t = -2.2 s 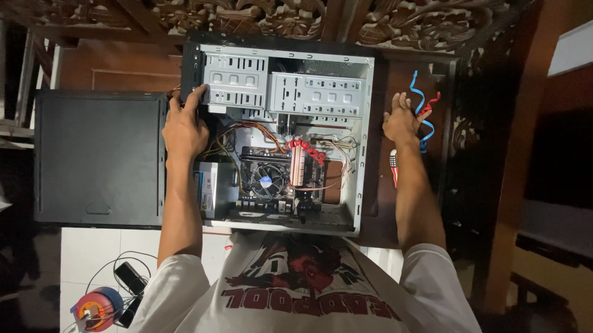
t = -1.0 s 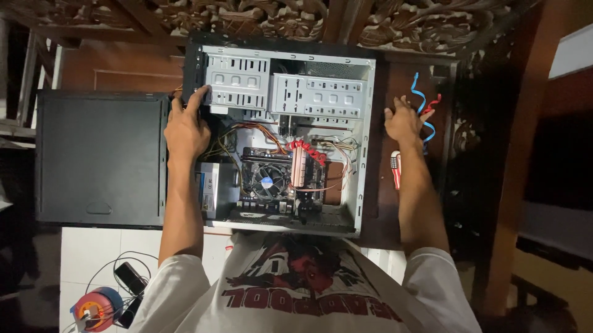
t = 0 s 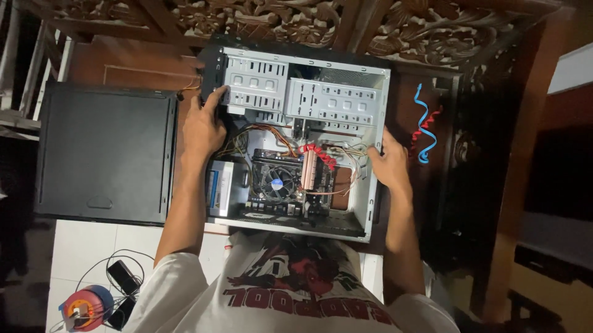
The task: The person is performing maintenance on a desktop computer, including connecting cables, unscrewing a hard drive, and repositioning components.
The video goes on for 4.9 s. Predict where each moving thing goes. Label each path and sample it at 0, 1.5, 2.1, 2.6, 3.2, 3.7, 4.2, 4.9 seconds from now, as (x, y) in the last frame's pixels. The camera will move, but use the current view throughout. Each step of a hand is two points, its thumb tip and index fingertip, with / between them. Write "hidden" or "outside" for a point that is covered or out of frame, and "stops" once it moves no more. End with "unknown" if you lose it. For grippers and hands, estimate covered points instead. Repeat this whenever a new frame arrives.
left hand: (216, 122)/(224, 88) (210, 144)/(210, 126) (195, 132)/(199, 128) (258, 101)/(248, 67) (269, 113)/(269, 77) (271, 111)/(269, 78) (270, 112)/(270, 81) (271, 113)/(270, 83)
right hand: (365, 147)/(376, 123) (364, 147)/(380, 122) (366, 144)/(383, 122) (308, 120)/(321, 84) (305, 125)/(313, 93) (296, 117)/(306, 89) (292, 130)/(300, 94) (290, 139)/(300, 98)

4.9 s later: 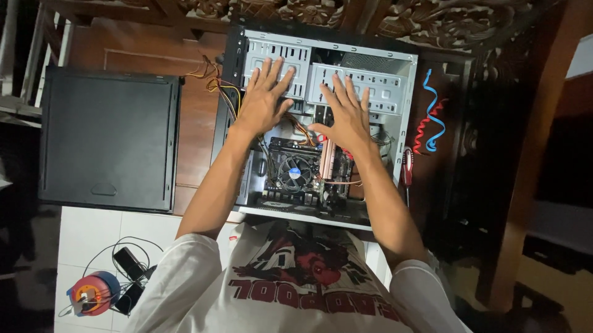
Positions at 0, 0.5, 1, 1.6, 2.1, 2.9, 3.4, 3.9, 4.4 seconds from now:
red and white screwdriver: (408, 172) (408, 172) (408, 172) (416, 168) (409, 158) hidden hidden hidden (408, 172)
left hand: (291, 101)/(292, 69) (300, 106)/(297, 71) (329, 123)/(314, 110) (322, 120)/(311, 112) (321, 121)/(310, 113) (270, 81)/(279, 94) (249, 70)/(265, 85) (257, 72)/(268, 87) (247, 107)/(216, 58)
right hand: (310, 128)/(321, 85) (311, 130)/(322, 86) (457, 115)/(452, 109) (406, 169)/(416, 158) (405, 146)/(407, 138) (402, 138)/(402, 134) (402, 138)/(400, 134) (403, 134)/(399, 133) (408, 140)/(404, 148)

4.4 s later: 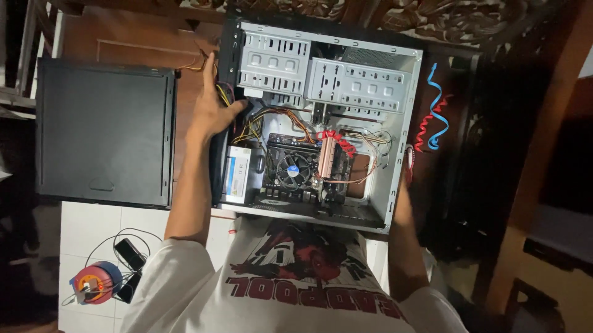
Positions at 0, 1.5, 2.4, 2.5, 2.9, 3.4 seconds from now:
open desktop computer case: (315, 127) (277, 136) (220, 127) (226, 127) (249, 135) (282, 137)
left hand: (244, 103)/(212, 52) (186, 99)/(184, 67) (190, 85)/(183, 60) (190, 85)/(184, 60) (190, 92)/(187, 64) (196, 101)/(191, 65)
right hand: (410, 138)/(406, 145) (344, 168)/(358, 142) (301, 139)/(304, 138) (299, 133)/(307, 118) (314, 154)/(321, 135) (385, 147)/(384, 141)

